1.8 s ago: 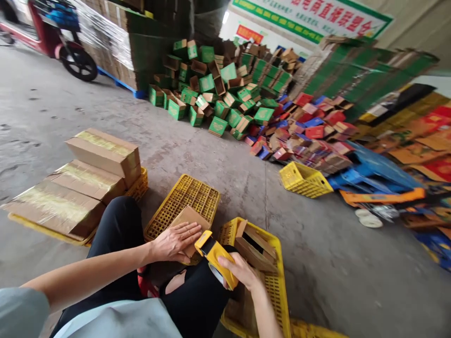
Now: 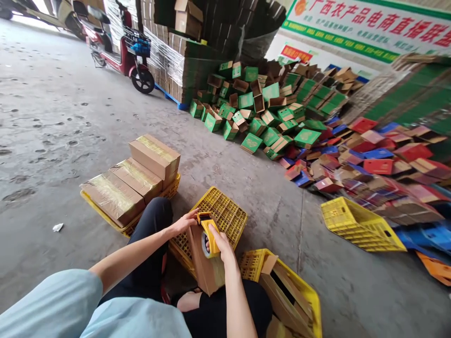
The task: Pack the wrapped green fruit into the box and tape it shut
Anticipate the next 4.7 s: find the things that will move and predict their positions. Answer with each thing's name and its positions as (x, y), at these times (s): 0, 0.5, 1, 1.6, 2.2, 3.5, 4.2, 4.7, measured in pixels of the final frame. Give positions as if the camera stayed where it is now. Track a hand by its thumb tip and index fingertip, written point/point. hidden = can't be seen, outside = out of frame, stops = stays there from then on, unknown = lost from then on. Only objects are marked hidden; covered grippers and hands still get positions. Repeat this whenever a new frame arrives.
yellow tape dispenser: (209, 236) (207, 243) (215, 255) (212, 258) (221, 272) (226, 283) (233, 298) (223, 286)
left hand: (200, 220)/(203, 209) (199, 240)/(206, 224) (198, 240)/(204, 224) (193, 260)/(206, 234) (193, 264)/(206, 235) (201, 281)/(217, 254) (204, 292)/(221, 264) (201, 271)/(216, 255)
right hand: (210, 223)/(207, 237) (206, 231)/(206, 244) (213, 245)/(215, 261) (212, 247)/(212, 261) (220, 262)/(220, 278) (224, 273)/(225, 288) (231, 286)/(233, 303) (223, 275)/(223, 290)

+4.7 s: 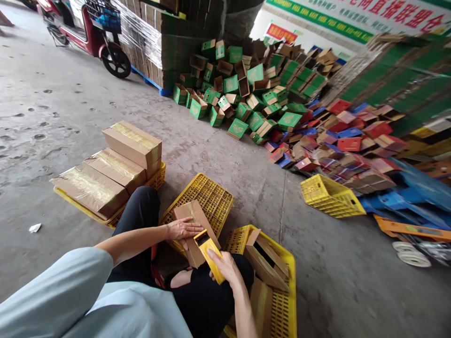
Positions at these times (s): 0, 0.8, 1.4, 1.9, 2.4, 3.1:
brown cardboard box: (195, 232) (196, 229) (195, 225) (195, 223) (197, 219) (198, 217)
yellow tape dispenser: (210, 256) (216, 265) (212, 262) (210, 262) (208, 259) (206, 268)
left hand: (191, 247)/(204, 232) (192, 254)/(204, 229) (190, 255)/(205, 231) (194, 258)/(205, 231) (191, 251)/(205, 228) (190, 250)/(204, 230)
right hand: (209, 248)/(210, 260) (213, 253)/(214, 267) (210, 250)/(210, 265) (210, 252)/(209, 268) (208, 249)/(205, 264) (206, 257)/(201, 273)

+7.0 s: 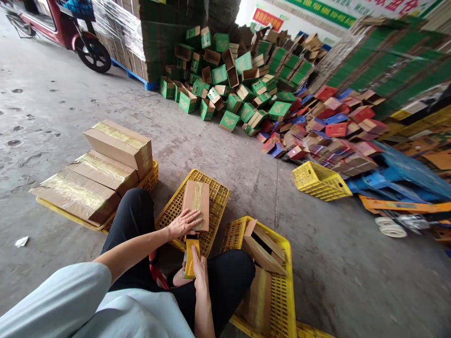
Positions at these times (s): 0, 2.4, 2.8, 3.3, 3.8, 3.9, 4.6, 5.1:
brown cardboard box: (196, 206) (193, 234) (194, 234) (192, 234) (194, 231) (194, 233) (192, 228) (192, 229)
yellow tape dispenser: (192, 256) (209, 255) (210, 265) (215, 268) (220, 276) (220, 278) (213, 278) (216, 288)
left hand: (195, 233)/(203, 219) (182, 253)/(199, 226) (182, 244)/(195, 226) (185, 270)/(203, 232) (186, 261)/(204, 232) (189, 268)/(206, 236) (189, 260)/(206, 240) (192, 256)/(209, 249)
right hand: (194, 243)/(188, 254) (214, 252)/(211, 261) (211, 257)/(209, 273) (215, 259)/(215, 277) (221, 270)/(220, 287) (221, 269)/(219, 286) (217, 273)/(213, 291) (218, 281)/(213, 297)

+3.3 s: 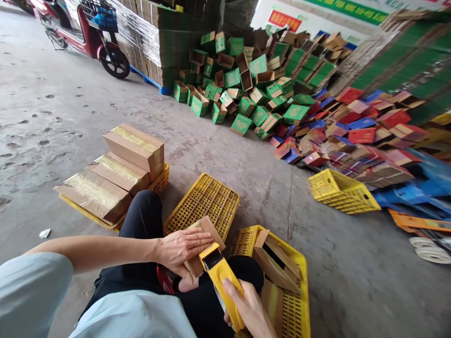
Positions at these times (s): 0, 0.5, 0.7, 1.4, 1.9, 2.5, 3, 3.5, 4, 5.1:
brown cardboard box: (201, 244) (202, 241) (203, 243) (201, 238) (200, 239) (201, 239) (197, 236) (194, 245) (191, 243) (194, 251)
yellow tape dispenser: (223, 284) (229, 295) (229, 297) (221, 295) (224, 308) (220, 304) (217, 290) (204, 245) (196, 232) (200, 243)
left hand: (192, 283)/(212, 244) (193, 273)/(213, 243) (196, 281)/(215, 248) (196, 272)/(215, 252) (200, 268)/(217, 262) (200, 281)/(217, 259) (189, 207)/(195, 220) (180, 204)/(186, 214) (189, 213)/(196, 208) (193, 228)/(199, 216)
right hand: (224, 275)/(223, 295) (230, 288)/(228, 306) (230, 288)/(228, 304) (227, 291)/(220, 310) (227, 300)/(220, 316) (224, 296)/(219, 313) (219, 281)/(216, 298) (202, 237)/(203, 250) (195, 223)/(193, 234) (197, 229)/(198, 241)

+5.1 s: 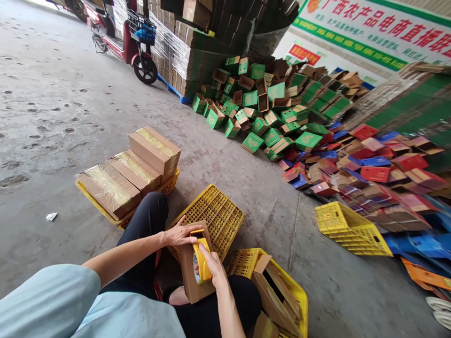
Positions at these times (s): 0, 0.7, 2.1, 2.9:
brown cardboard box: (195, 263) (196, 264) (196, 251) (196, 251)
yellow tape dispenser: (202, 256) (203, 268) (204, 263) hidden
left hand: (198, 239)/(204, 228) (190, 263)/(205, 240) (190, 253)/(208, 236) (189, 256)/(208, 236)
right hand: (202, 241)/(199, 253) (203, 255)/(202, 272) (205, 250)/(201, 265) unknown

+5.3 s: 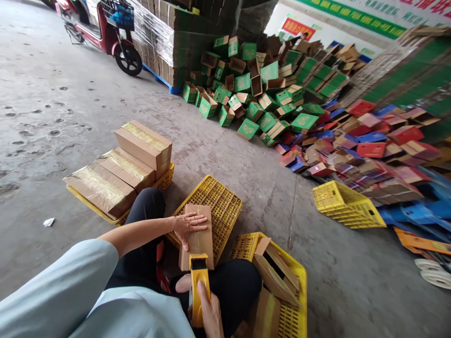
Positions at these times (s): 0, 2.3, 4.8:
brown cardboard box: (197, 237) (200, 220) (202, 228)
yellow tape dispenser: (199, 289) (197, 274) hidden
left hand: (188, 248)/(206, 227) (187, 251)/(203, 227) (196, 193)/(195, 194)
right hand: (201, 275)/(193, 295) (198, 262)/(191, 282) unknown

